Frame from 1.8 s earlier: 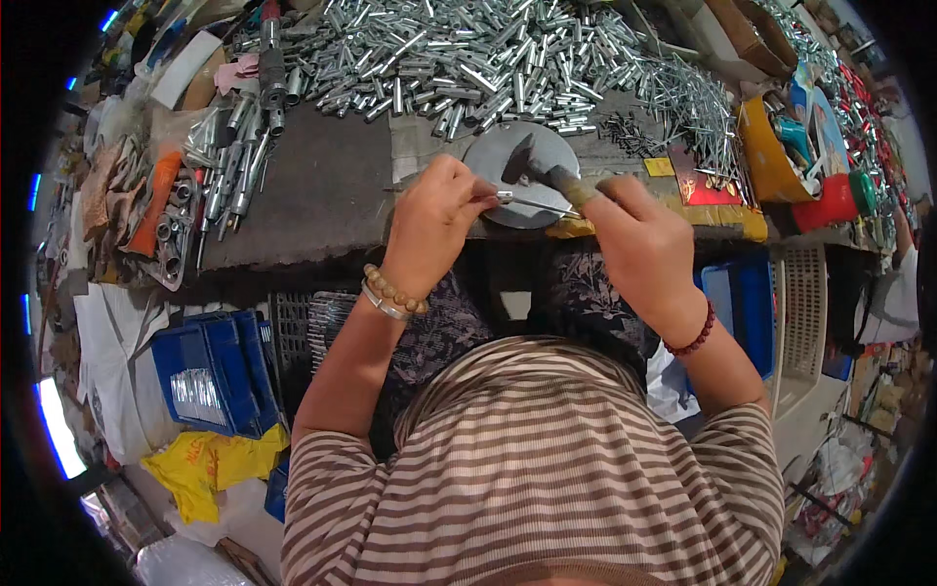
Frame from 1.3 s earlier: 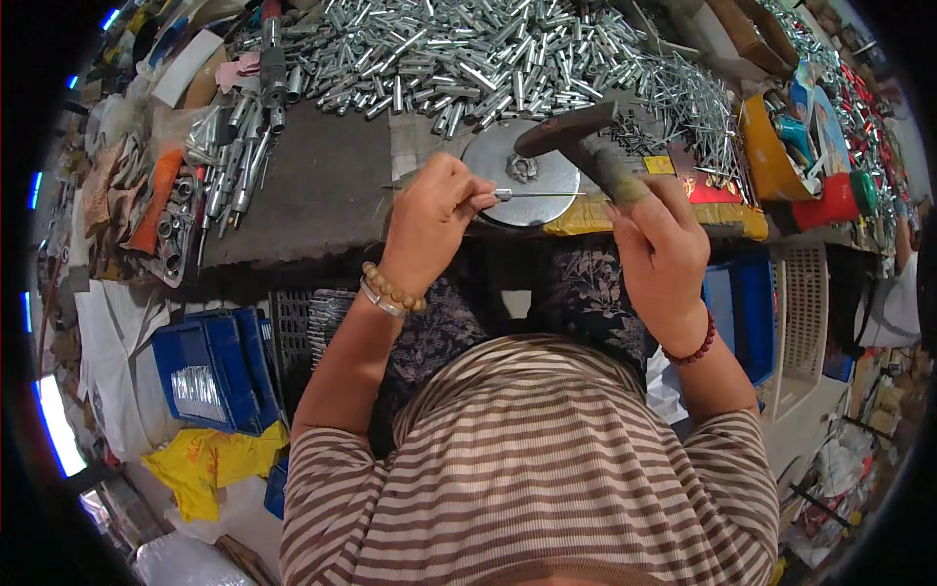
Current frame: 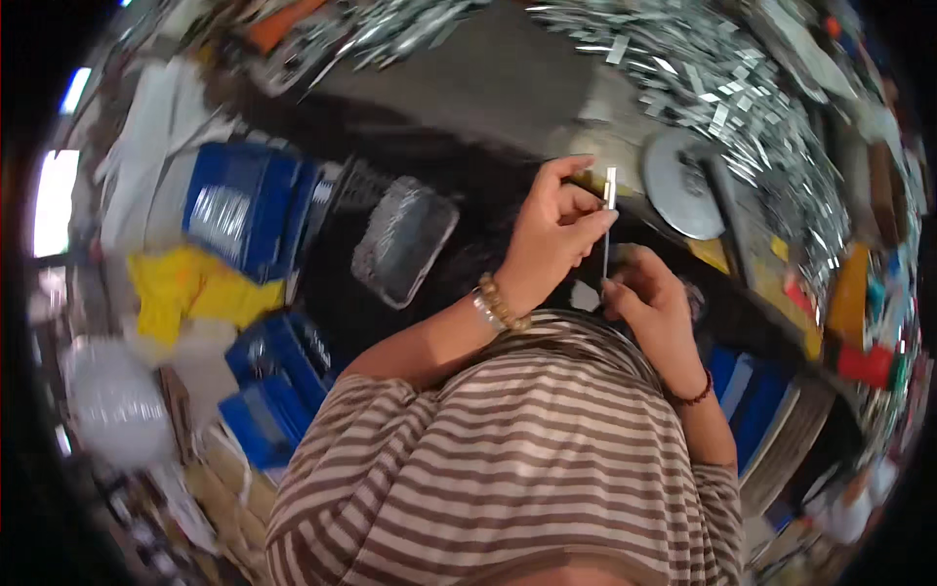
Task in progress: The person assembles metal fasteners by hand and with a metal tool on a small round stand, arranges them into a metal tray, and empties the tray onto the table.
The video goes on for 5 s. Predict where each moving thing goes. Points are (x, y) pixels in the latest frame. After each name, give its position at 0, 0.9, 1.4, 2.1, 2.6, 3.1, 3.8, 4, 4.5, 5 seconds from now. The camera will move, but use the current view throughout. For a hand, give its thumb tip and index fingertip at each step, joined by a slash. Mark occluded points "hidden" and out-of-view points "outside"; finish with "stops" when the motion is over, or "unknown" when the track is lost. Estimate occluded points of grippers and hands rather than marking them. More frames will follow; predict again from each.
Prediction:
silver sleeve and rod fastener: (609, 211) (389, 238) hidden hidden hidden hidden hidden hidden hidden hidden
silver metal sleeve: hidden hidden hidden hidden (569, 98) (566, 136) (561, 187) (572, 161) (611, 173) (649, 186)
left hand: (609, 218)/(584, 166) (387, 241)/(370, 232) (319, 213)/(325, 217) (623, 97)/(629, 73) (574, 103)/(593, 87) (625, 154)/(636, 145) (598, 112)/(610, 102) (607, 69)/(620, 61) (572, 158)/(586, 145) (647, 187)/(647, 175)
right hand: (608, 288)/(607, 263) (570, 274)/(562, 261) (580, 269)/(572, 256) (610, 287)/(613, 266) (789, 255)/(793, 251) (766, 232)/(769, 226) (699, 236)/(702, 230) stops

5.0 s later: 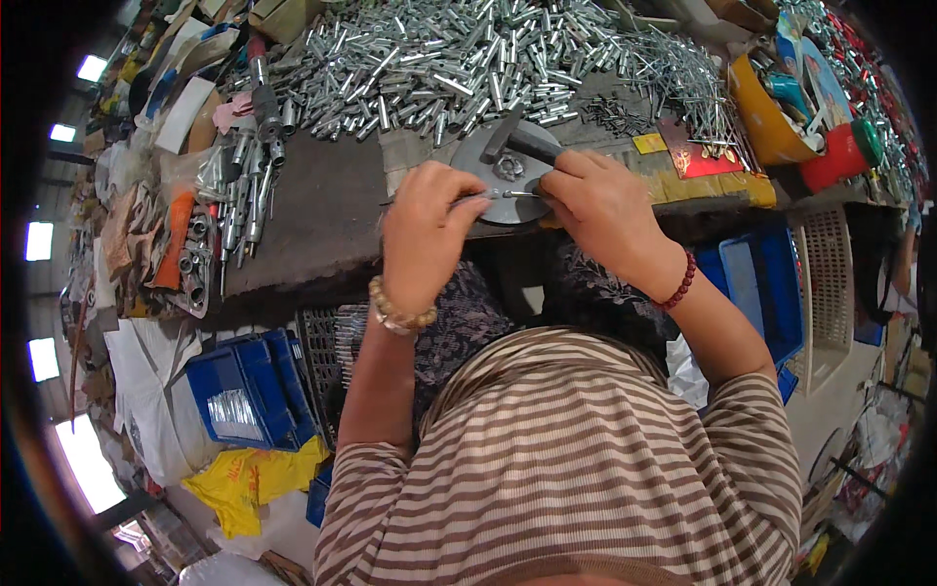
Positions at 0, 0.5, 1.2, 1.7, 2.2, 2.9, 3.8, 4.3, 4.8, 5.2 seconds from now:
dark metal hammer: (534, 146) (534, 146) (534, 146) (534, 146) (534, 146) (534, 146) (545, 170) stops
silver metal sleeve: (489, 195) (489, 202) (486, 204) (483, 207) (492, 204) (494, 200) (499, 201) (498, 203) (491, 201) (475, 221)
thin metal rod: (523, 195) (525, 198) (511, 198) (529, 198) (532, 196) (506, 201) (541, 198) (539, 196) (525, 236) (502, 270)
left hand: (478, 202)/(471, 193) (479, 209)/(478, 195) (475, 209)/(474, 200) (475, 211)/(475, 201) (480, 209)/(480, 198) (481, 209)/(480, 201) (486, 210)/(484, 200) (482, 210)/(484, 200) (473, 227)/(449, 180) (479, 242)/(442, 208)
right hand: (557, 205)/(554, 192) (557, 197)/(555, 192) (538, 201)/(539, 197) (625, 148)/(634, 139) (569, 164)/(572, 151) (520, 199)/(517, 185) (588, 207)/(577, 185) (583, 193)/(568, 167) (553, 264)/(555, 246) (512, 302)/(517, 286)

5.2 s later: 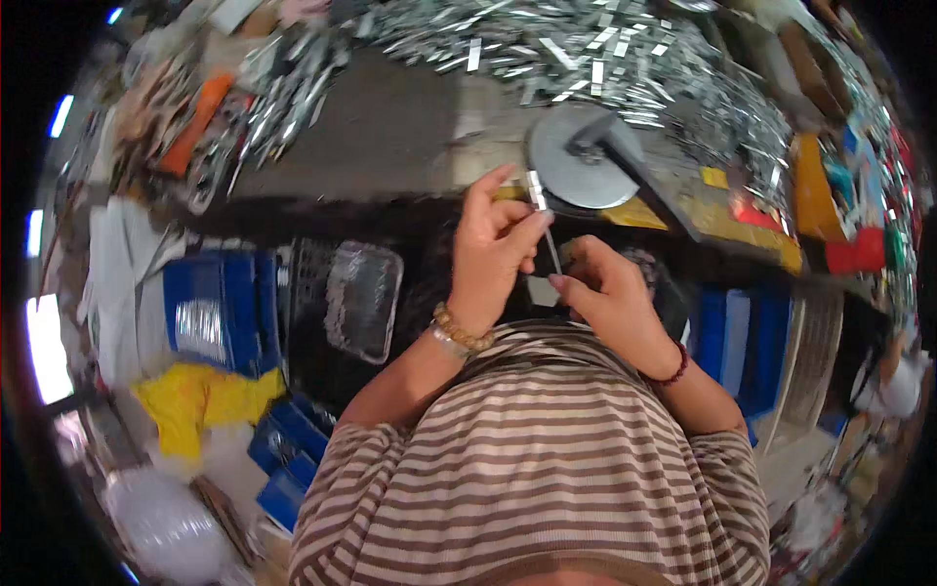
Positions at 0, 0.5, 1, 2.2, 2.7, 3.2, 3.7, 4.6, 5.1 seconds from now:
silver metal sleeve: (536, 192) (352, 295) hidden hidden hidden hidden hidden hidden hidden
silver metal sleeve: hidden hidden hidden (498, 91) (549, 170) (562, 179) (567, 182) (558, 181) (559, 179)
left hand: (541, 214)/(509, 168) (361, 294)/(345, 285) (354, 299)/(342, 299) (504, 106)/(498, 83) (531, 173)/(538, 144) (555, 183)/(558, 168) (545, 181)/(553, 169) stops
right hand: (552, 284)/(560, 270) (553, 274)/(546, 256) (560, 276)/(551, 261) (611, 285)/(613, 263) (738, 154)/(732, 145) (633, 205)/(642, 197) (615, 202)/(619, 193) (705, 193)/(710, 184) (670, 148)/(676, 137)

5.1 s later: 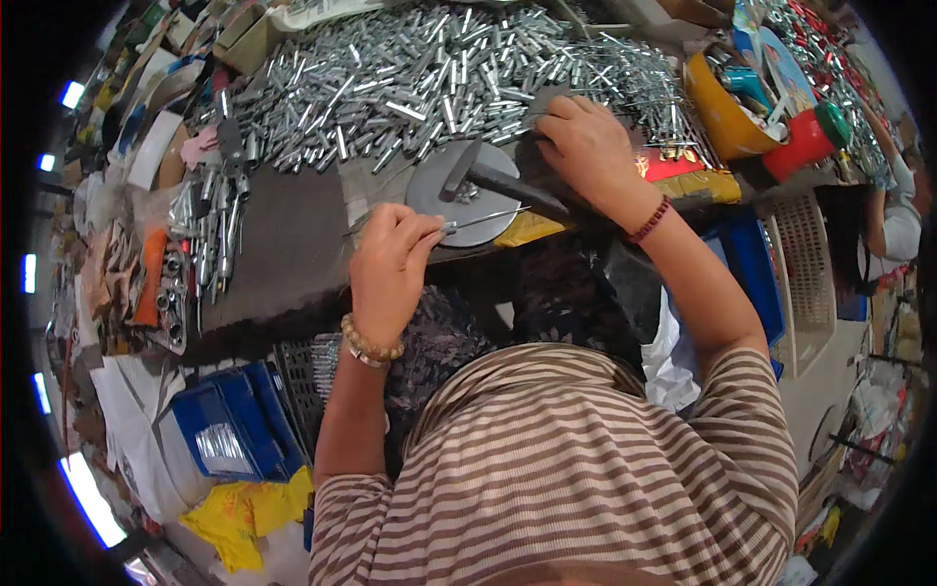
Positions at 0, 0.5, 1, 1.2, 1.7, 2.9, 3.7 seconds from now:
dark metal hammer: (502, 183) (502, 183) (502, 183) (502, 183) (472, 180) (492, 184) (492, 184)
silver metal sleeve: (445, 229) (451, 225) (448, 224) (450, 224) (450, 225) (449, 231) (388, 274)
thin metal rod: (490, 217) (467, 223) (464, 222) (463, 222) (485, 217) (485, 244) (434, 317)
left hand: (432, 235)/(433, 223) (439, 235)/(438, 224) (437, 235)/(438, 226) (437, 235)/(438, 226) (435, 234)/(436, 223) (433, 232)/(436, 213) (401, 291)/(373, 273)
right hand: (544, 145)/(545, 132) (473, 218)/(467, 204) (471, 217)/(461, 208) (473, 214)/(458, 201) (498, 198)/(492, 178) (520, 256)/(524, 246) (481, 329)/(463, 299)

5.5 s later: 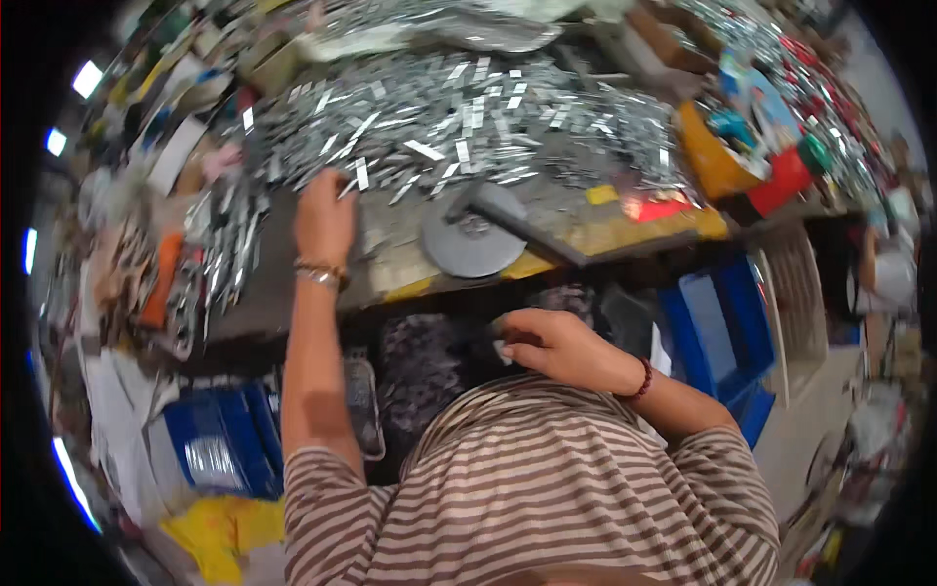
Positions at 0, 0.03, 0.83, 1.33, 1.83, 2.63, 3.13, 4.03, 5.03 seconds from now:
silver metal sleeve: (346, 181) (346, 181) (437, 243) (464, 252) (462, 254) (457, 258) (457, 257) (465, 250) (469, 252)
thin metal rod: hidden hidden hidden (497, 244) (488, 251) (497, 252) (499, 251) (478, 251) (507, 249)
left hand: (357, 188)/(349, 173) (352, 190)/(343, 175) (435, 251)/(443, 223) (461, 258)/(460, 245) (451, 260)/(452, 247) (448, 261)/(449, 251) (448, 262)/(449, 251) (453, 258)/(456, 252) (455, 258)/(456, 245)
right hand: (509, 349)/(505, 328) (513, 347)/(511, 325) (609, 170)/(602, 160) (531, 250)/(528, 249) (519, 256)/(516, 253) (594, 200)/(595, 189) (618, 186)/(619, 180) (493, 245)/(482, 238) (549, 246)/(538, 218)

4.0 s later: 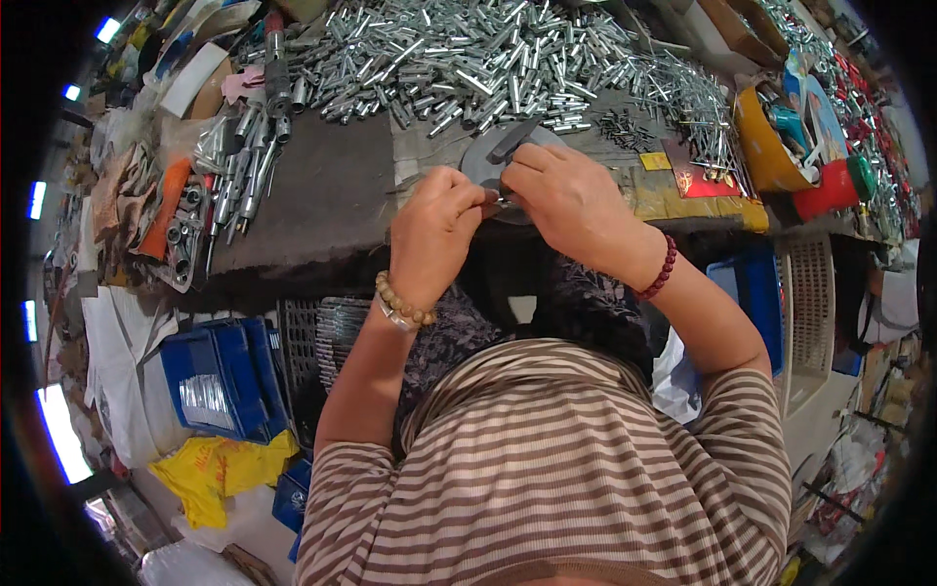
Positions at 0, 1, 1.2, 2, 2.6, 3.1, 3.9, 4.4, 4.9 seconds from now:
dark metal hammer: (520, 146) (563, 165) (555, 208) (552, 168) (559, 162) stops
silver metal sleeve: (493, 201) (498, 203) (496, 204) (491, 201) (492, 208) (432, 246) hidden hidden hidden
thin metal rod: (509, 202) (540, 203) (531, 206) (535, 201) (518, 249) (469, 296) hidden hidden hidden
left hand: (480, 208)/(484, 202) (482, 208)/(484, 194) (483, 207)/(485, 194) (480, 211)/(483, 197) (483, 229)/(458, 186) (447, 265)/(414, 240) (338, 320)/(325, 318) (274, 317)/(271, 318) (434, 135)/(426, 119)
right hand: (527, 198)/(516, 189) (589, 205)/(580, 173) (595, 240)/(576, 213) (587, 205)/(572, 172) (529, 278)/(536, 264) (502, 310)/(494, 286) (512, 306)/(514, 294) (510, 317)/(509, 306) (500, 324)/(492, 300)

